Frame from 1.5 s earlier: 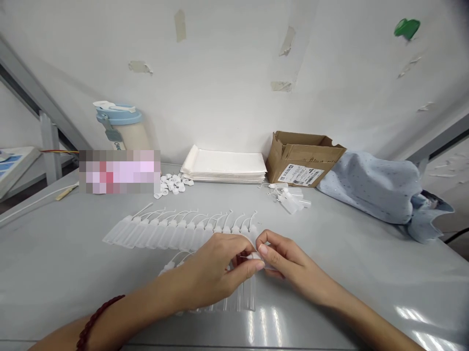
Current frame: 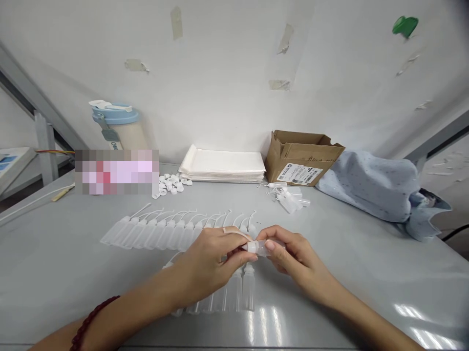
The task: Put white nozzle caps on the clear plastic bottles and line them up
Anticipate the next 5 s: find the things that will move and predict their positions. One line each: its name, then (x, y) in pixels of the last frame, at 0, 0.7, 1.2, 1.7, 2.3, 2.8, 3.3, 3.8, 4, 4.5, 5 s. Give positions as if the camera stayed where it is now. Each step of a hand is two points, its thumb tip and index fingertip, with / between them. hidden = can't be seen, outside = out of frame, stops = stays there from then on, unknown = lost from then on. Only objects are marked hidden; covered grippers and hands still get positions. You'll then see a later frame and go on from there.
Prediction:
clear plastic bottle: (263, 249) (263, 248) (264, 252) (267, 246) (265, 250) (275, 219) (287, 202) (288, 207) (286, 210) (286, 211) (283, 212)
white nozzle cap: (252, 247) (252, 247) (252, 252) (253, 250) (250, 257) (265, 218) (277, 199) (276, 203) stops
white nozzle cap: hidden hidden hidden hidden hidden hidden hidden hidden hidden (184, 194) (209, 204)
left hand: (255, 251)/(249, 264) (254, 251)/(244, 267) (255, 257)/(241, 270) (256, 258)/(241, 272) (249, 259)/(241, 268) (226, 223)/(228, 228) (174, 193)/(180, 190) (174, 197)/(182, 196) (174, 199)/(182, 199) (185, 196)/(188, 192) (210, 206)/(211, 204)
right hand: (264, 240)/(257, 251) (262, 240)/(260, 255) (261, 241)/(262, 257) (262, 244)/(254, 246) (259, 248)/(255, 253) (279, 214)/(271, 219) (283, 204)/(285, 201) (283, 208)/(285, 206) (282, 210)/(283, 208) (283, 211)/(285, 209) (265, 231)/(266, 235)

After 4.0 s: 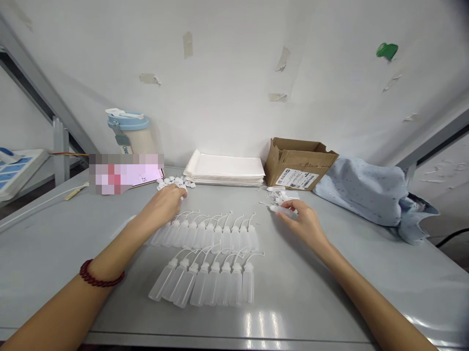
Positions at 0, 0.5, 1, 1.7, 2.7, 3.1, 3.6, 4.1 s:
clear plastic bottle: (254, 238) (254, 238) (254, 238) (253, 238) (264, 236) (264, 240) stops
white nozzle cap: hidden (188, 196) (212, 204) (221, 215) (249, 233) (250, 235) (249, 237) (252, 240)
left hand: (178, 200)/(185, 200) (189, 197)/(192, 194) (213, 206)/(214, 204) (222, 217)/(223, 215) (248, 236)/(254, 234) (249, 238)/(254, 235) (250, 238)/(253, 239) (248, 240)/(258, 244)
right hand: (279, 212)/(281, 211) (281, 213)/(282, 211) (264, 231)/(264, 235) (252, 258)/(248, 227) (262, 243)/(252, 228) (256, 247)/(249, 232) (256, 248)/(253, 238) (253, 246)/(254, 242)

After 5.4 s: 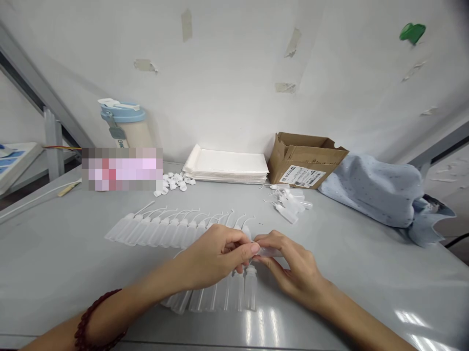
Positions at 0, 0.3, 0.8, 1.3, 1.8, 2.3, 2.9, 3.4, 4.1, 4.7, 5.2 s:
clear plastic bottle: (267, 252) (268, 252) (267, 250) (269, 242) (266, 244) (266, 245) (270, 226) (296, 211) (269, 225) stops
clear plastic bottle: (250, 290) (250, 290) (250, 290) (250, 290) (250, 290) (250, 290) (250, 290) (250, 290) (250, 290) (251, 287) (274, 263)
white nozzle cap: (256, 250) (255, 248) (253, 245) (254, 239) (252, 241) (251, 242) (258, 221) (262, 222) (267, 223) stops
white nozzle cap: hidden hidden hidden hidden hidden hidden hidden hidden (160, 185) (183, 190) (221, 211)
left hand: (258, 246)/(253, 269) (255, 250)/(245, 273) (255, 248)/(246, 267) (256, 239)/(244, 264) (251, 239)/(242, 264) (253, 242)/(239, 268) (230, 219)/(229, 223) (162, 187)/(163, 187) (159, 185)/(159, 190) (187, 193)/(187, 190) (227, 216)/(227, 206)
right hand: (261, 255)/(255, 250) (261, 255)/(257, 249) (258, 255)/(258, 248) (268, 248)/(262, 236) (264, 248)/(254, 241) (265, 250)/(254, 238) (270, 226)/(262, 223) (291, 208)/(288, 206) (264, 266)/(266, 262) (249, 318)/(251, 275) (275, 280)/(271, 247)

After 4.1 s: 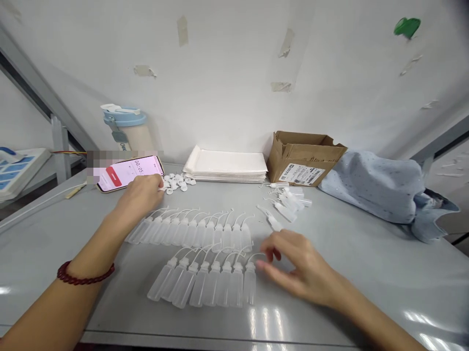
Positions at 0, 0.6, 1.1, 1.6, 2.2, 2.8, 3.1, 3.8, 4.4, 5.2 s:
clear plastic bottle: (249, 286) (250, 283) (271, 258) (253, 245) (251, 243) (257, 238) (262, 235) (259, 234) (265, 239) (266, 235)
white nozzle cap: (161, 185) (183, 189) (220, 209) (244, 224) (243, 223) (245, 225) (244, 223) (245, 225) (247, 230) (250, 233)
left hand: (160, 186)/(161, 190) (187, 193)/(187, 190) (225, 213)/(226, 204) (248, 227)/(247, 220) (247, 224)/(246, 221) (248, 226)/(246, 223) (247, 223)/(246, 221) (248, 223)/(246, 223) (248, 230)/(246, 228) (249, 227)/(247, 242)
right hand: (262, 261)/(263, 258) (248, 313)/(251, 272) (273, 275)/(268, 243) (260, 260)/(249, 227) (262, 257)/(245, 226) (265, 247)/(249, 226) (274, 239)/(252, 231) (274, 241)/(259, 234) (268, 245)/(261, 232) (269, 235)/(261, 233)

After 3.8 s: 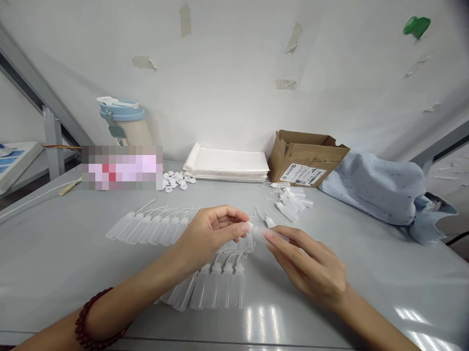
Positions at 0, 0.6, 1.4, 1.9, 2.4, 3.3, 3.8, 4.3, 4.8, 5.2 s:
clear plastic bottle: (264, 236) (269, 241) (271, 237) (270, 239) (273, 228) (268, 239) (270, 239) (266, 240) (270, 238) (264, 239)
white nozzle cap: (248, 226) (251, 231) (255, 235) (257, 238) (256, 227) (251, 237) (256, 238) (254, 239) stops
left hand: (252, 224)/(250, 224) (252, 232)/(250, 229) (253, 229)/(251, 244) (255, 244)/(257, 244) (256, 242)/(252, 249) (256, 235)/(253, 258) (256, 240)/(257, 254) (252, 231)/(257, 246) (257, 236)/(256, 249) (253, 242)/(255, 245)
right hand: (278, 243)/(264, 236) (272, 247)/(266, 234) (274, 237)/(265, 235) (272, 227)/(276, 255) (273, 230)/(265, 226) (270, 242)/(264, 235) (273, 227)/(286, 254) (271, 230)/(272, 250) (272, 243)/(266, 235) (272, 233)/(268, 248)

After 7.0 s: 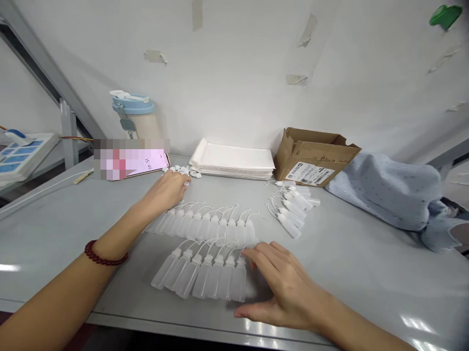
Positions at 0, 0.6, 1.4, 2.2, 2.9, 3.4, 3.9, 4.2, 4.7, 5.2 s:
clear plastic bottle: (238, 281) (257, 256) (273, 226) (270, 253) (273, 261) (276, 262) (275, 254) (270, 252) (273, 246) (271, 250)
white nozzle cap: hidden (185, 183) (247, 225) (259, 245) (259, 251) (263, 253) (265, 245) (259, 246) (258, 242) (260, 245)
left hand: (184, 185)/(190, 183) (185, 186)/(182, 192) (250, 229)/(252, 225) (258, 249)/(266, 255) (258, 255)/(267, 253) (258, 254)/(267, 259) (254, 243)/(266, 241) (259, 233)/(251, 247) (264, 235)/(248, 252) (261, 250)/(261, 254)
right hand: (234, 320)/(240, 258) (255, 274)/(255, 238) (271, 230)/(265, 217) (262, 247)/(258, 260) (263, 246)/(261, 265) (263, 240)/(267, 270) (268, 233)/(262, 259) (264, 243)/(255, 257) (263, 247)/(260, 243) (267, 235)/(271, 241)

